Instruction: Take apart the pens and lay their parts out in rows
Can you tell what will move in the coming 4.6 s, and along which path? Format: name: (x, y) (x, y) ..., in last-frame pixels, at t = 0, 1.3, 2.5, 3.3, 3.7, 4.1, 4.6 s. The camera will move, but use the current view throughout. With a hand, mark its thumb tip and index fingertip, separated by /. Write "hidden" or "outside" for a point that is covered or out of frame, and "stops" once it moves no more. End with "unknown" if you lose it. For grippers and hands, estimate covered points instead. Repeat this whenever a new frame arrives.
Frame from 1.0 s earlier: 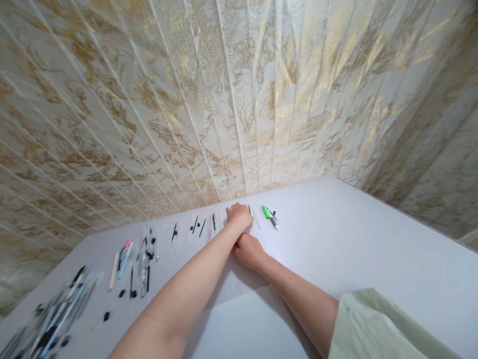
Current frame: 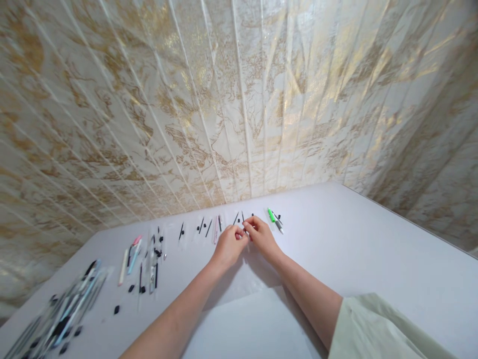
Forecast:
black ink refill: (243, 221) (232, 235) (254, 221) (253, 228) stops
clear pen barrel: (246, 238) (217, 229) (234, 224) hidden hidden hidden hidden
left hand: (243, 237)/(243, 239) (222, 225)/(220, 228) (238, 225)/(239, 227) (244, 218)/(245, 223) (219, 261)/(224, 265) (167, 296)/(173, 294) (127, 311)/(131, 300)
right hand: (246, 223)/(245, 226) (235, 241)/(236, 243) (256, 223)/(256, 226) (262, 222)/(258, 220) (258, 240)/(255, 235) (255, 236)/(256, 234) (249, 238)/(250, 234)

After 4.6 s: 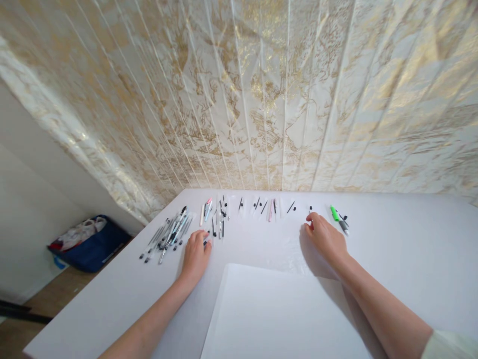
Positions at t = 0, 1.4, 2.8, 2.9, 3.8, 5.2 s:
clear-barreled pen: (206, 238) (223, 267) (297, 219) (297, 224) (290, 240) (285, 232)
small black pen end plug: hidden hidden hidden (291, 235) (300, 263) (301, 261)
clear pen cap: hidden (235, 253) (305, 203) (307, 206) hidden (279, 224)
left hand: (207, 241)/(209, 236) (213, 279)/(213, 283) (297, 222)/(297, 231) (292, 217)/(293, 228) (283, 212)/(298, 223) (284, 216)/(283, 221)
right hand: (307, 224)/(307, 221) (300, 229)/(298, 231) (294, 211)/(290, 216) (297, 211)/(293, 218) (282, 220)/(283, 235) (282, 221)/(278, 233)

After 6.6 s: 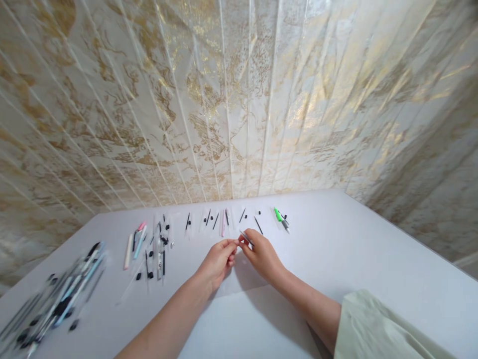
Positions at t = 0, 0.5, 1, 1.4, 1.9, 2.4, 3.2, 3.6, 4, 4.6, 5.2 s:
clear-barreled pen: (248, 240) (270, 233) (297, 237) (309, 237) (308, 237) (307, 238) (286, 230) stops
small black pen end plug: hidden hidden hidden (315, 243) (314, 244) (314, 245) (307, 240) (303, 237) stops
left hand: (241, 244)/(239, 246) (247, 246)/(250, 250) (250, 253)/(251, 251) (254, 256)/(253, 254) (292, 246)/(296, 245) (286, 239)/(292, 237) (286, 225)/(286, 225) (285, 225)/(285, 226) (288, 226)/(287, 228) (281, 225)/(284, 229) (282, 224)/(281, 230)
right hand: (242, 243)/(241, 245) (271, 238)/(270, 241) (297, 242)/(295, 243) (305, 243)/(302, 244) (305, 242)/(301, 239) (306, 243)/(301, 241) (306, 234)/(299, 249) (307, 232)/(305, 248) (306, 232)/(305, 246) (304, 236)/(305, 246) (302, 236)/(304, 247)

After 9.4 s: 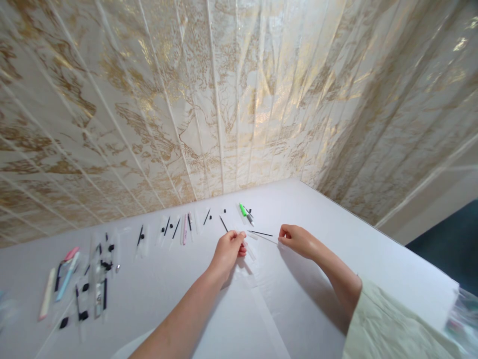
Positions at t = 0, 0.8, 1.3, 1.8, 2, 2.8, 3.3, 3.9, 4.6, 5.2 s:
clear-barreled pen: (244, 242) (248, 254) (249, 255) (247, 247) (247, 245) hidden hidden hidden hidden hidden
left hand: (247, 232)/(245, 241) (254, 243)/(248, 241) (254, 245)/(248, 240) (257, 239)/(248, 241) (254, 237)/(249, 241) (251, 239)/(251, 243) (250, 240)/(252, 245) (247, 242)/(249, 243) (250, 248)/(256, 247) (250, 254)/(255, 244)
right hand: (283, 239)/(283, 242) (272, 245)/(272, 247) (272, 249)/(273, 251) (259, 255)/(263, 258) (272, 244)/(274, 247) (272, 236)/(263, 235) (264, 243)/(259, 239) (269, 241)/(266, 239) (258, 249)/(258, 249) (261, 243)/(264, 244)

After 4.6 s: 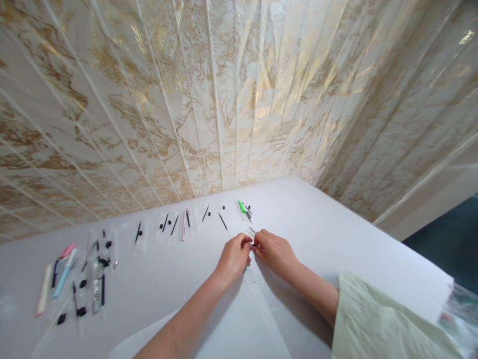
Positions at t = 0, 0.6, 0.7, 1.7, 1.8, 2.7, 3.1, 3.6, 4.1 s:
clear pen with black ink: hidden hidden hidden hidden hidden hidden hidden outside (76, 305)
left hand: (249, 245)/(254, 243) (248, 250)/(254, 240) (248, 249)/(254, 240) (246, 249)/(253, 238) (246, 250)/(254, 238) (246, 248)/(253, 245) (183, 274)/(189, 272) outside (61, 327)/(66, 325)
right hand: (256, 245)/(257, 246) (260, 239)/(262, 240) (260, 239)/(262, 240) (266, 238)/(265, 239) (266, 239)/(265, 240) (270, 235)/(267, 235) (271, 235)/(268, 234) (269, 232)/(268, 230) (245, 243)/(243, 241)

